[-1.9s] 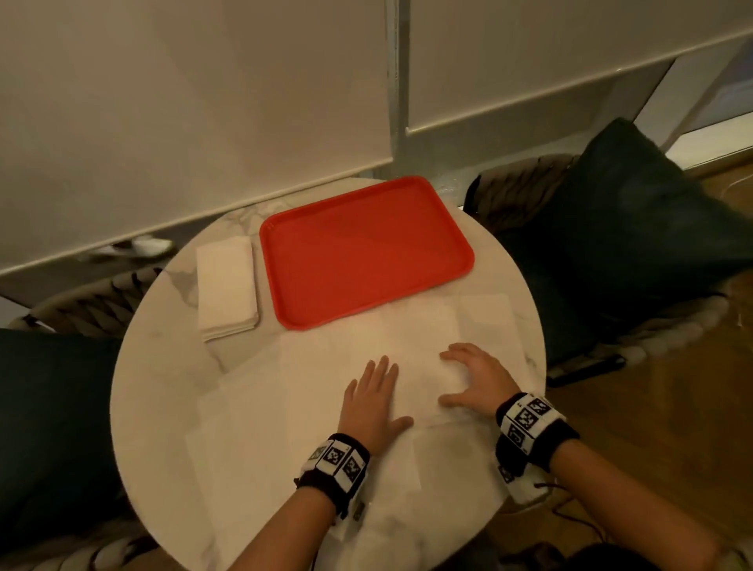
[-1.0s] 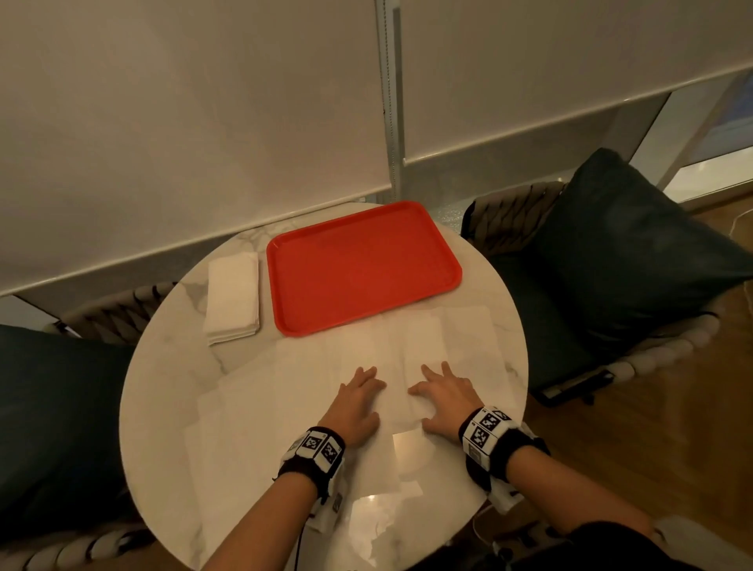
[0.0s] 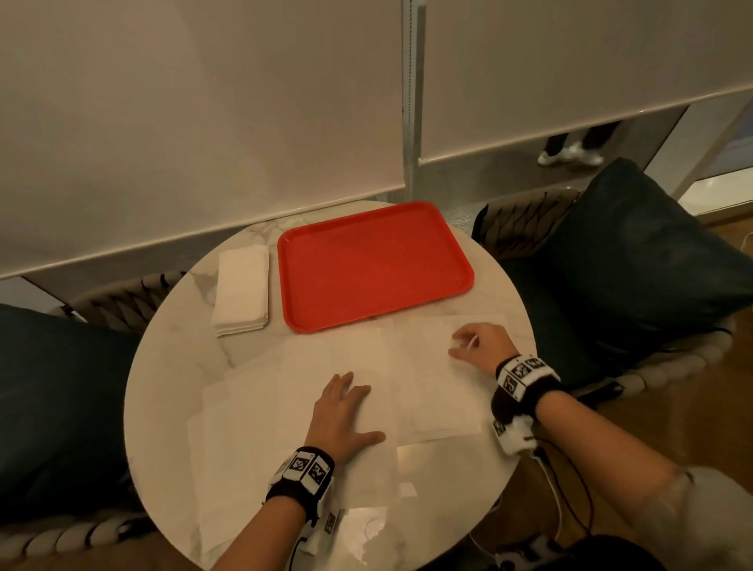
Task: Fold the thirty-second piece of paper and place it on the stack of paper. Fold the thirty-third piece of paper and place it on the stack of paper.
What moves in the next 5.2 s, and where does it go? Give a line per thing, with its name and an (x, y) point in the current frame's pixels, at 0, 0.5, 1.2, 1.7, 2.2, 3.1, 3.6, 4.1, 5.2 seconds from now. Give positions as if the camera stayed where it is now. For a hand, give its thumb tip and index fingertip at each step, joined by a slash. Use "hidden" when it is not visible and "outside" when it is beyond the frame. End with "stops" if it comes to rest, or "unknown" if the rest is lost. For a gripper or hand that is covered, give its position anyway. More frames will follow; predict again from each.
white paper sheet: (429, 379) (431, 378) (411, 372) (354, 356) (299, 338) (301, 333) (254, 332) (231, 275) (240, 283)
left hand: (385, 433)/(368, 385) (385, 434)/(366, 385) (383, 399)/(361, 368) (339, 369)/(325, 321) (294, 332)/(293, 310) (270, 333)/(266, 338) (221, 317)/(212, 310) (218, 284)/(214, 268) (307, 383)/(279, 370)
right hand: (449, 351)/(454, 339) (432, 328)/(442, 322) (417, 324)/(424, 323) (351, 298)/(357, 299) (296, 366)/(294, 338) (320, 317)/(310, 323) (268, 312)/(262, 308) (251, 270)/(243, 255) (339, 392)/(342, 366)

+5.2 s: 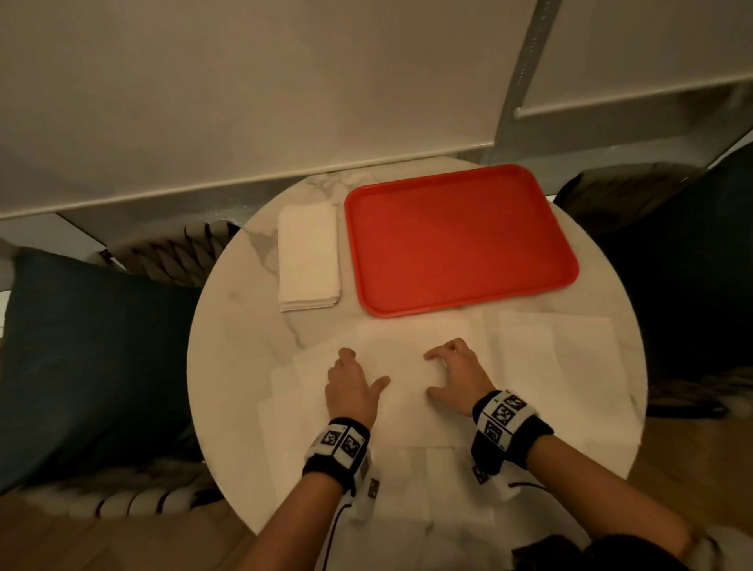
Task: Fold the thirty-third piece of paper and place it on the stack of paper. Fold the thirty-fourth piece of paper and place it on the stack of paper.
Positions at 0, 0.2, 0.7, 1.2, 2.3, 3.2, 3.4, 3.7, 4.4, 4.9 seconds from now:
white paper sheet: (409, 383) (421, 380) (430, 379) (407, 366) (319, 327) (309, 254) stops
left hand: (389, 376)/(356, 357) (390, 373)/(377, 369) (412, 366)/(411, 362) (387, 355)/(378, 366) (291, 304)/(287, 311) (292, 273)/(290, 247) (291, 281)/(288, 256) (310, 376)/(312, 365) (344, 439)/(340, 425) (329, 409)/(324, 437)
right hand: (425, 391)/(425, 359) (428, 385)/(428, 356) (460, 359)/(469, 321) (413, 344)/(411, 334) (337, 320)/(357, 277) (315, 265)/(327, 234) (326, 261)/(330, 233) (366, 343)/(363, 326) (367, 429)/(381, 415) (337, 435)/(337, 421)

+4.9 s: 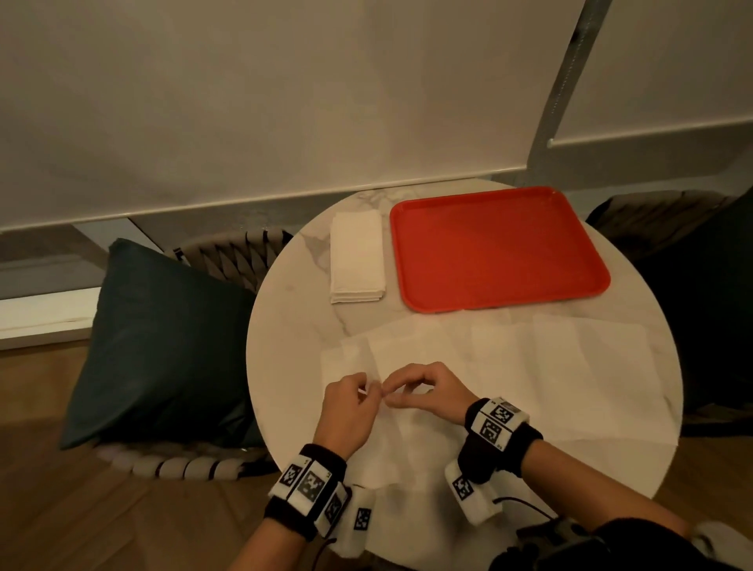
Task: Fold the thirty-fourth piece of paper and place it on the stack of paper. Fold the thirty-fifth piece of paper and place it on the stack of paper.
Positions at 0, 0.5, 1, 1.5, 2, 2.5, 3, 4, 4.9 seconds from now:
white paper sheet: (406, 406) (364, 393) (375, 378) (376, 340) (358, 248) stops
white paper sheet: hidden hidden hidden hidden (407, 377) (407, 377) (407, 377) (477, 389) (398, 358)
left hand: (378, 379)/(372, 404) (307, 363)/(319, 373) (378, 352)/(376, 368) (343, 323)/(326, 298) (343, 251)/(339, 227) (346, 273)/(340, 246) (404, 356)/(406, 334) (434, 397)/(439, 362) (335, 359)/(332, 353)
right hand: (386, 399)/(385, 390) (393, 380)/(392, 377) (386, 371)/(382, 351) (376, 315)/(381, 295) (369, 245)/(367, 218) (369, 263)/(373, 242) (457, 316)/(454, 306) (503, 400)/(492, 375) (414, 365)/(416, 340)

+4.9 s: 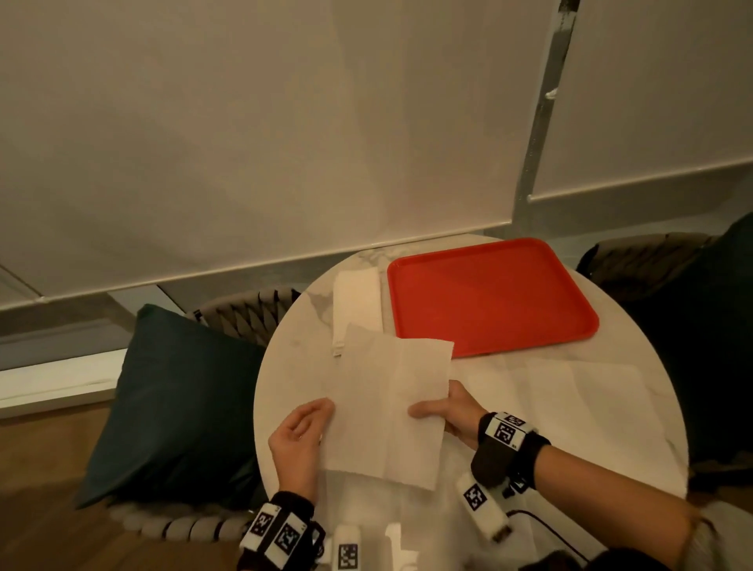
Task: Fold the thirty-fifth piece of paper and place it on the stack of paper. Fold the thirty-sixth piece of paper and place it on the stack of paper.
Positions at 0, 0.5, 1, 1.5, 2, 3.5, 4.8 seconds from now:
white paper sheet: (388, 406) (408, 399) (389, 395) (352, 296) (358, 308) (359, 292) (359, 292)
white paper sheet: hidden hidden hidden hidden hidden (464, 468) (401, 389)
left hand: (330, 408)/(327, 403) (406, 409)/(403, 409) (361, 387)/(365, 387) (342, 299)/(332, 284) (348, 319)/(344, 304) (517, 565)/(487, 472) (352, 417)/(367, 397)
right hand: (405, 413)/(408, 389) (410, 392)/(405, 390) (401, 373)/(392, 371) (367, 302)/(362, 278) (365, 317)/(370, 298) (543, 458)/(531, 429) (440, 423)/(433, 422)

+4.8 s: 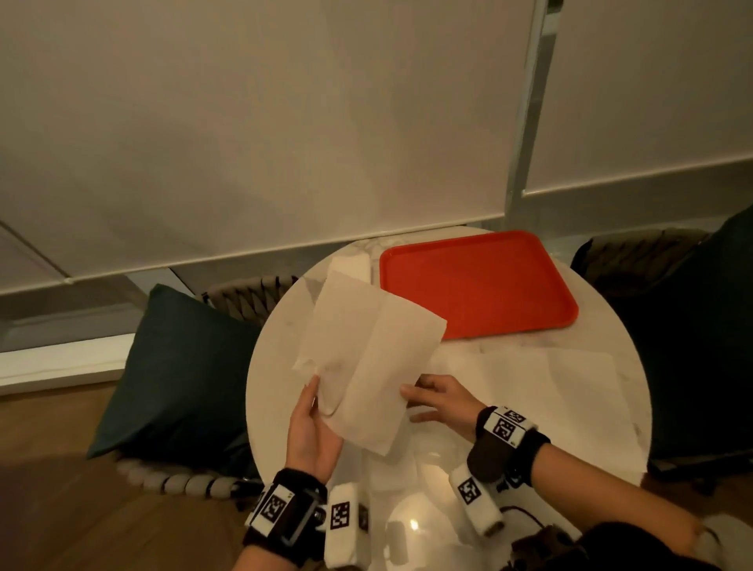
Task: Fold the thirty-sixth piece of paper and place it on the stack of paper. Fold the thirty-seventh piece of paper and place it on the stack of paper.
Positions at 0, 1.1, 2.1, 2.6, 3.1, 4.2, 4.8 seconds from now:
white paper sheet: (371, 359) (326, 325) (343, 286) (344, 279) stops
white paper sheet: (358, 429) (358, 429) (358, 429) (358, 429) (358, 429) (358, 345) (389, 372)
left hand: (318, 378)/(336, 364) (323, 328)/(319, 302) (337, 302)/(333, 282) (346, 372)/(346, 348) (419, 478)/(387, 427) (324, 366)/(323, 350) (350, 374)/(352, 370)
right hand: (402, 389)/(397, 390) (332, 321)/(340, 299) (356, 299)/(364, 281) (409, 370)/(406, 361) (457, 442)/(455, 409) (391, 349)/(385, 348) (413, 355)/(419, 348)

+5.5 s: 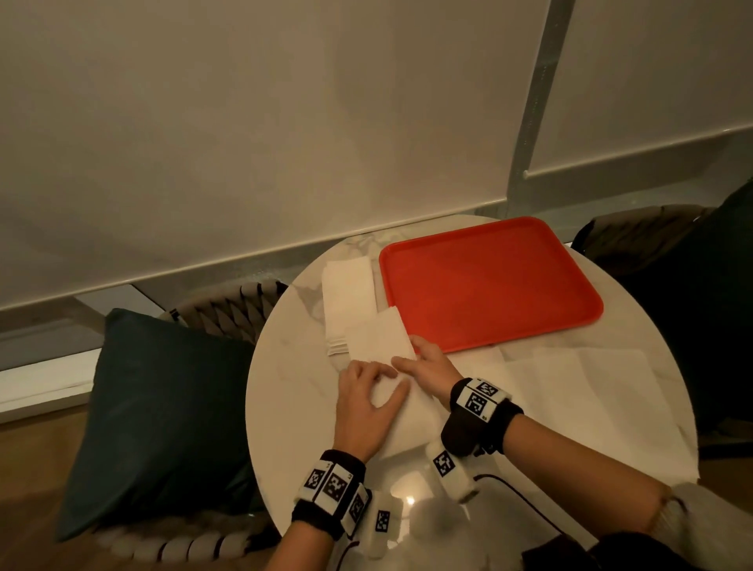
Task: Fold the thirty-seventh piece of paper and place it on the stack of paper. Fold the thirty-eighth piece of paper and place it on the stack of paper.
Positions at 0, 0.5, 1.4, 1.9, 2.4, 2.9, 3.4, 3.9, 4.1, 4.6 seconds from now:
white paper sheet: (391, 377) (355, 314) (349, 301) stops
white paper sheet: hidden hidden (538, 417) (538, 417) (549, 415) (559, 403) (544, 365) (514, 405) (490, 413) (464, 421)
left hand: (404, 382)/(396, 375) (332, 311)/(334, 296) (351, 324)/(348, 302) (492, 424)/(490, 395) (475, 433)/(486, 391) (465, 414)/(455, 384) (525, 390)/(531, 396) (478, 402)/(480, 385) (460, 409)/(460, 397) (445, 412)/(440, 408)
right hand: (391, 358)/(392, 345) (361, 300)/(379, 266) (405, 311)/(405, 292) (563, 420)/(562, 400) (542, 507)/(537, 482) (589, 398)/(587, 398) (628, 357)/(608, 330) (576, 380)/(566, 375) (535, 396)/(542, 395) (479, 412)/(495, 413)

